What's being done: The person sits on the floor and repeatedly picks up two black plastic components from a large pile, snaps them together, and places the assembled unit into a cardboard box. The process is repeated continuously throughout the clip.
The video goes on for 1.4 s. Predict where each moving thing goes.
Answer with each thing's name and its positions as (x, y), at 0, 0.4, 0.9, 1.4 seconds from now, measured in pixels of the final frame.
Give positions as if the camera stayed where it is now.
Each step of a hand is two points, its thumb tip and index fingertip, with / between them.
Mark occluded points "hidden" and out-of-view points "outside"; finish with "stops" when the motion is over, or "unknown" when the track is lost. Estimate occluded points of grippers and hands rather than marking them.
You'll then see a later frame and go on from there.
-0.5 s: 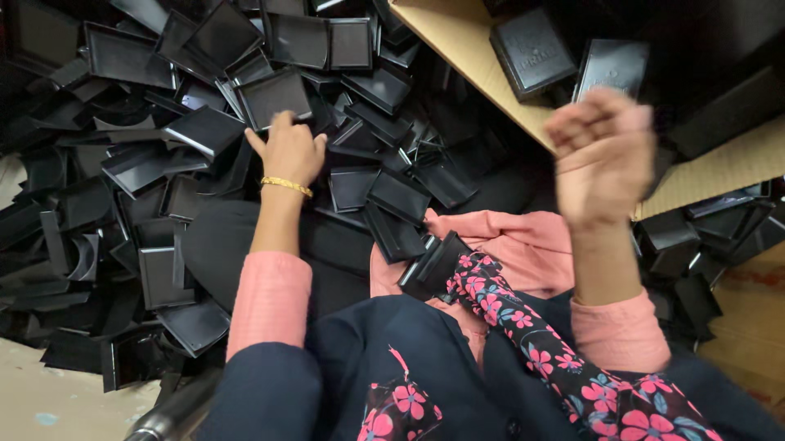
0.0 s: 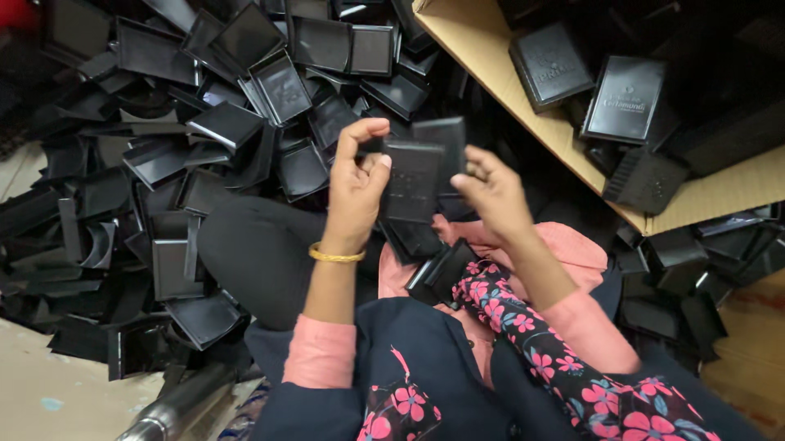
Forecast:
black plastic embossed case half: (411, 181) (401, 212) (403, 207) (402, 225)
black plastic case half: (442, 149) (425, 192) (420, 195) (410, 213)
left hand: (386, 161)/(381, 131) (375, 164)/(411, 152) (380, 167)/(414, 153) (356, 165)/(376, 185)
right hand: (453, 186)/(456, 156) (422, 220)/(437, 167) (418, 228)/(430, 183) (415, 240)/(426, 215)

